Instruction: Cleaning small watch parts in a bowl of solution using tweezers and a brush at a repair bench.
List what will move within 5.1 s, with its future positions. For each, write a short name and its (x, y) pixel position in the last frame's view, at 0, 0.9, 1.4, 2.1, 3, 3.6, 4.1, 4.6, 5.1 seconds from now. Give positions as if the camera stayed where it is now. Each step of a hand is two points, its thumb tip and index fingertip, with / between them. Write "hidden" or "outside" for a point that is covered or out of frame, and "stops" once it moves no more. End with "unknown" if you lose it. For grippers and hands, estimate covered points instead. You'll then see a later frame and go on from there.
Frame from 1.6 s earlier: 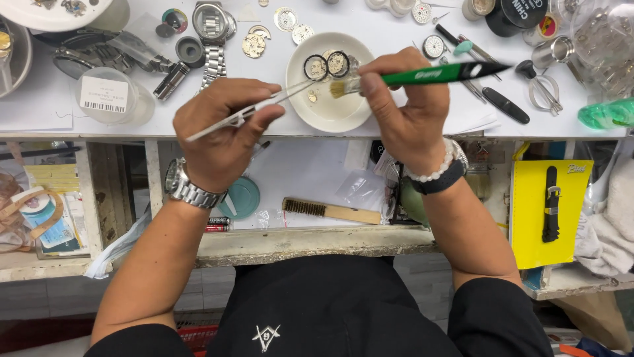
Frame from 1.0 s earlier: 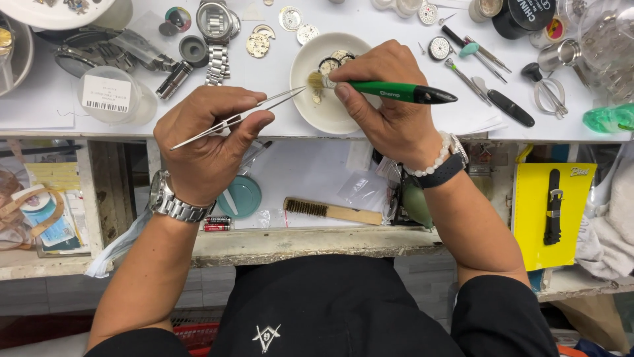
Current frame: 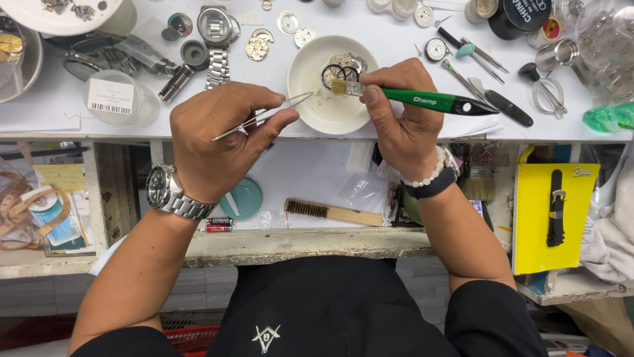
steel tweezers: (263, 116) (255, 97) (220, 79) (253, 86) (271, 110) (278, 110) (272, 105) (273, 107) (279, 110)
green-handled brush: (414, 98) (419, 96) (382, 93) (410, 100) (451, 91) (454, 92) (451, 93) (451, 93) (458, 92)
small metal watch bridge: (316, 93) (316, 89) (301, 64) (313, 77) stops
left hand: (296, 112)/(277, 103) (289, 96)/(270, 89) (257, 71)/(239, 64) (290, 82)/(266, 78) (298, 117)/(288, 100) (306, 115)/(293, 100) (300, 111)/(286, 94) (301, 111)/(287, 97) (309, 112)/(295, 98)
right hand: (373, 88)/(365, 79) (381, 85)/(373, 76) (338, 85)/(339, 73) (368, 89)/(364, 84) (405, 82)/(393, 80) (408, 82)/(396, 80) (407, 82)/(395, 80) (407, 83)/(395, 81) (414, 80)/(400, 81)

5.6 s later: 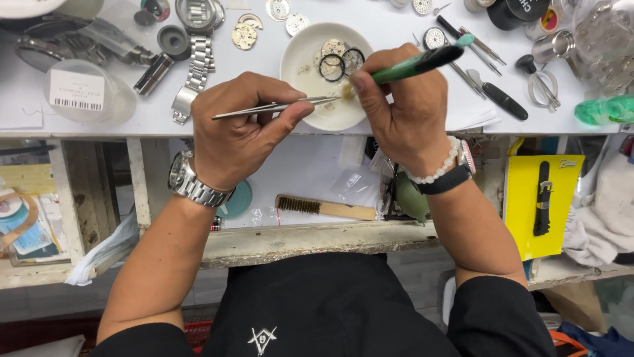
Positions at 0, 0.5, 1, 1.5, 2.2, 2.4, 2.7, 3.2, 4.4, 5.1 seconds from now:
steel tweezers: (276, 107) (275, 108) (278, 107) (278, 107) (277, 115) (281, 118) (285, 121) (286, 114) (263, 99) (265, 98)
green-handled brush: (404, 69) (401, 67) (422, 57) (406, 61) (425, 77) (421, 80) (423, 82) (432, 81) (450, 77) (428, 75)
left hand: (309, 106)/(293, 98) (310, 106)/(292, 100) (309, 106)/(292, 100) (310, 105)/(291, 99) (307, 121)/(292, 100) (312, 128)/(297, 107) (315, 132)/(303, 111) (313, 118)/(299, 101) (293, 104)/(278, 84) (293, 98)/(278, 87)
right hand: (360, 75)/(362, 75) (354, 84)/(357, 80) (371, 64)/(373, 68) (361, 68)/(366, 69) (379, 77)/(375, 80) (380, 79)/(371, 82) (383, 79)/(372, 84) (390, 77)/(381, 79) (402, 70)/(392, 72) (378, 72)/(371, 75)

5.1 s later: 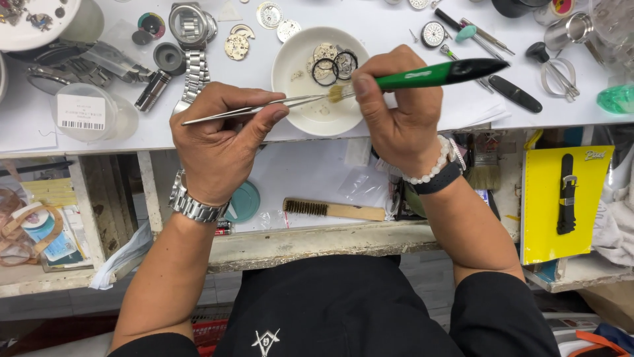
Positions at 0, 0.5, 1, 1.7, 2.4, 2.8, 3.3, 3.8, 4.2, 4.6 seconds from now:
steel tweezers: (255, 109) (247, 106) (259, 115) (262, 113) (249, 112) (253, 126) (255, 118) (265, 119) stops
green-handled brush: (416, 77) (399, 94) (392, 79) (398, 79) (442, 58) (434, 65) (439, 68) (397, 82) (385, 65) (387, 68)
left hand: (282, 107)/(267, 98) (273, 101)/(260, 96) (292, 114)/(276, 103) (293, 110)/(279, 103) (278, 113)/(259, 96) (284, 125)/(266, 112) (284, 118)/(268, 103) (293, 117)/(280, 110) stops
right hand: (363, 77)/(358, 80) (351, 88)/(347, 95) (343, 88)/(345, 91) (352, 78)/(354, 84) (391, 63)/(382, 68) (384, 68)/(376, 71) (389, 68)/(380, 71) (355, 83)/(357, 85) (342, 84)/(343, 84) (342, 89)/(342, 90)

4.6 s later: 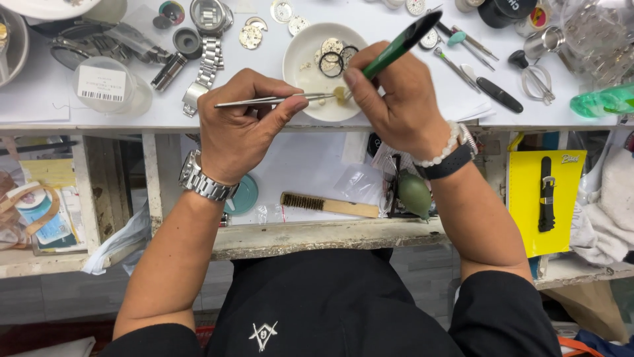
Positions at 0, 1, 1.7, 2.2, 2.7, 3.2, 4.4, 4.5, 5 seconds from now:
steel tweezers: (274, 100) (302, 134) (298, 124) (304, 121) (302, 122) (299, 120) (277, 75) (276, 69) (276, 64)
green-handled brush: (389, 55) (407, 64) (412, 70) (416, 53) (432, 48) (418, 65) (439, 56) (435, 60) (403, 78)
left hand: (304, 100)/(291, 93) (320, 129)/(314, 125) (320, 124)/(315, 118) (324, 122)/(322, 116) (325, 126)/(321, 118) (323, 125)/(319, 114) (308, 74)/(286, 66) (305, 67)/(284, 65) (307, 60)/(288, 66)
right hand: (348, 72)/(348, 75) (370, 68)/(364, 77) (377, 66)/(366, 70) (384, 59)/(373, 64) (398, 53)/(380, 62) (386, 63)/(371, 71) (402, 57)/(384, 63) (397, 61)/(384, 64) (365, 73)/(362, 78)

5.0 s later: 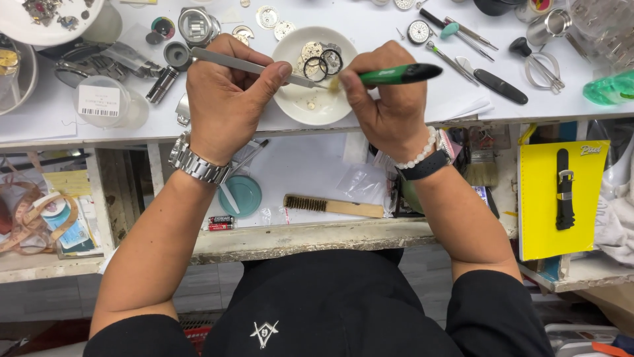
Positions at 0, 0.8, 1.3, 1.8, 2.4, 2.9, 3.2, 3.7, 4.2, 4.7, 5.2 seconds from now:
steel tweezers: (260, 70) (240, 95) (245, 106) (248, 104) (255, 102) (256, 102) (257, 102) (258, 101) (255, 69) (266, 96) (262, 127)
green-handled brush: (385, 76) (418, 56) (411, 63) (414, 63) (369, 68) (374, 62) (376, 63) (385, 51) (402, 62) (408, 76) (406, 67)
black plastic ring: (315, 68) (315, 68) (315, 68) (315, 68) (315, 68) (325, 68) (318, 78) (314, 83) (319, 64) (333, 56) (333, 56)
left hand: (290, 64)/(273, 71) (265, 97)/(250, 86) (269, 110)/(259, 94) (274, 106)/(263, 92) (282, 101)/(272, 92) (283, 100)/(273, 92) (282, 101)/(272, 93) (282, 100)/(270, 93) (286, 64)/(267, 59) (294, 105)/(284, 77) (291, 134)/(277, 114)
right hand: (344, 74)/(345, 79) (370, 62)/(366, 70) (362, 62)/(359, 70) (366, 62)/(360, 69) (329, 75)/(329, 77) (334, 69)/(333, 75) (334, 64)/(333, 72) (341, 56)/(343, 64) (359, 63)/(356, 73) (362, 73)/(356, 67) (363, 66)/(354, 66)

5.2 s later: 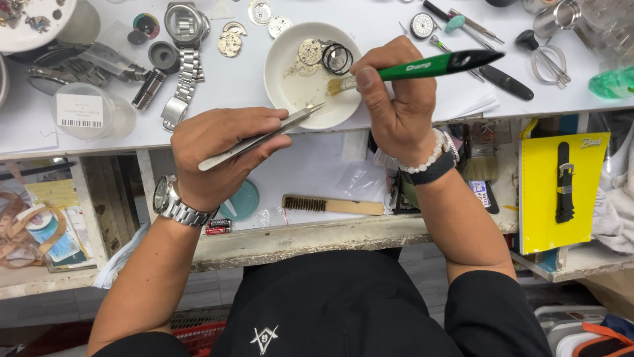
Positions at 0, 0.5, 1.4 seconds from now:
right hand: (369, 69)/(358, 68) (364, 70)/(352, 73) (368, 73)/(357, 82)

